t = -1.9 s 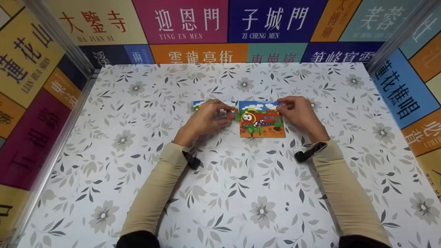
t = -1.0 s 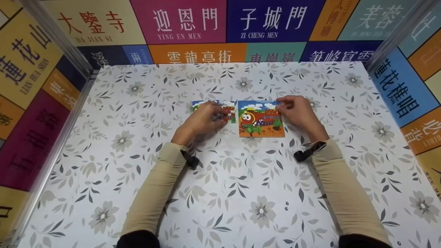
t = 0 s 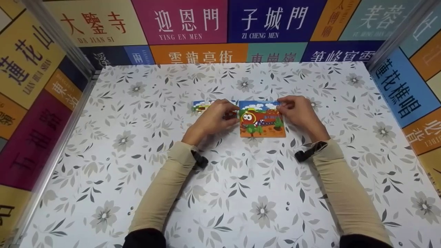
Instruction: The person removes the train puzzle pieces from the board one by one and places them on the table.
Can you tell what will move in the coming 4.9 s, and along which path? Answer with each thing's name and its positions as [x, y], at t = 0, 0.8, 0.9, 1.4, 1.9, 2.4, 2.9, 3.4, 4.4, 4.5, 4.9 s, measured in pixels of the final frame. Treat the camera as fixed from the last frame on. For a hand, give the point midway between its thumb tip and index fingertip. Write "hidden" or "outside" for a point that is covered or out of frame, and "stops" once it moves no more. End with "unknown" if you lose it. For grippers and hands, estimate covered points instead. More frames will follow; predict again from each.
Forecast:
red and blue train body puzzle piece: [262, 118] [262, 118] [262, 118] [263, 119] [262, 117] [262, 117] [261, 116] [260, 114] [247, 105] [246, 105] [237, 105]
left hand: [243, 113] [261, 117] [262, 116] [267, 117] [267, 111] [266, 112] [266, 112] [266, 112] [254, 102] [253, 101] [246, 103]

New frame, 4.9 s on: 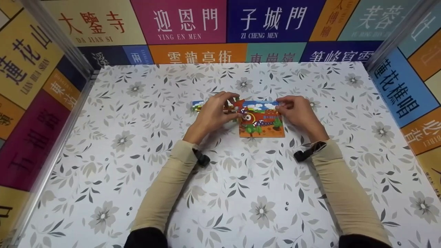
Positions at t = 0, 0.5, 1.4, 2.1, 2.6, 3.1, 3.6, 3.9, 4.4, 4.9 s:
red and blue train body puzzle piece: [236, 105] [223, 103] [213, 115] stops
left hand: [245, 103] [231, 100] [218, 111] [218, 113] [235, 115] [255, 117] [255, 114] [254, 115] stops

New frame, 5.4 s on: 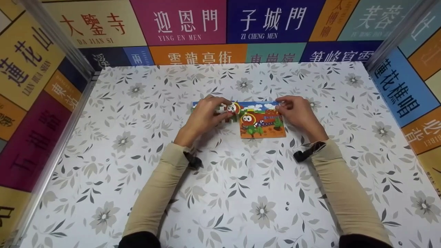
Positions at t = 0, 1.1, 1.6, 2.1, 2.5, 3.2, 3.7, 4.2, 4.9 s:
train face puzzle piece: [232, 109] [206, 114] [196, 117] stops
left hand: [236, 107] [209, 111] [201, 115] [202, 118] [205, 116] [238, 118] [261, 124] [275, 126] [279, 126]

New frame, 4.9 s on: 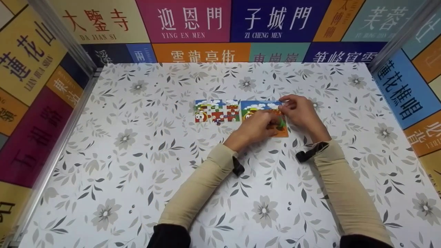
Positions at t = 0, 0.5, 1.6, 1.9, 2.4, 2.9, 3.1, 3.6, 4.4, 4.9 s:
orange corner puzzle piece with cactus: [281, 129] [281, 128] [279, 126] [279, 126] [271, 124] [254, 120] [246, 120] [236, 124] [235, 128] [235, 128]
left hand: [282, 126] [283, 122] [282, 123] [283, 122] [276, 119] [258, 116] [250, 115] [239, 120] [240, 126] [240, 125]

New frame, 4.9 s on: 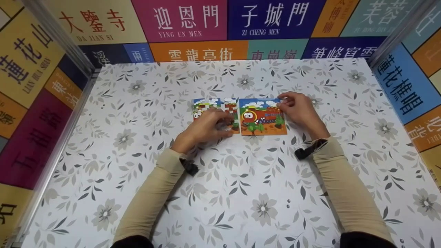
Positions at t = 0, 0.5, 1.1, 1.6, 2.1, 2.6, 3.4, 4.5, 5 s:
orange edge puzzle piece: [263, 129] [263, 129] [263, 129] [264, 128] [263, 127] [262, 128] [263, 127] [259, 123] [242, 118]
left hand: [238, 123] [252, 126] [269, 123] [267, 121] [266, 121] [265, 122] [266, 121] [261, 118] [243, 115]

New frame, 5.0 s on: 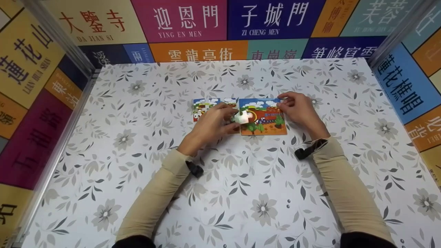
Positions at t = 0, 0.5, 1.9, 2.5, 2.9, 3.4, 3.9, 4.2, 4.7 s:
orange edge puzzle piece: [242, 118] [226, 118] [216, 129] [220, 130] hidden hidden hidden hidden hidden
left hand: [243, 115] [229, 116] [219, 127] [228, 125] [244, 125] [256, 124] stops

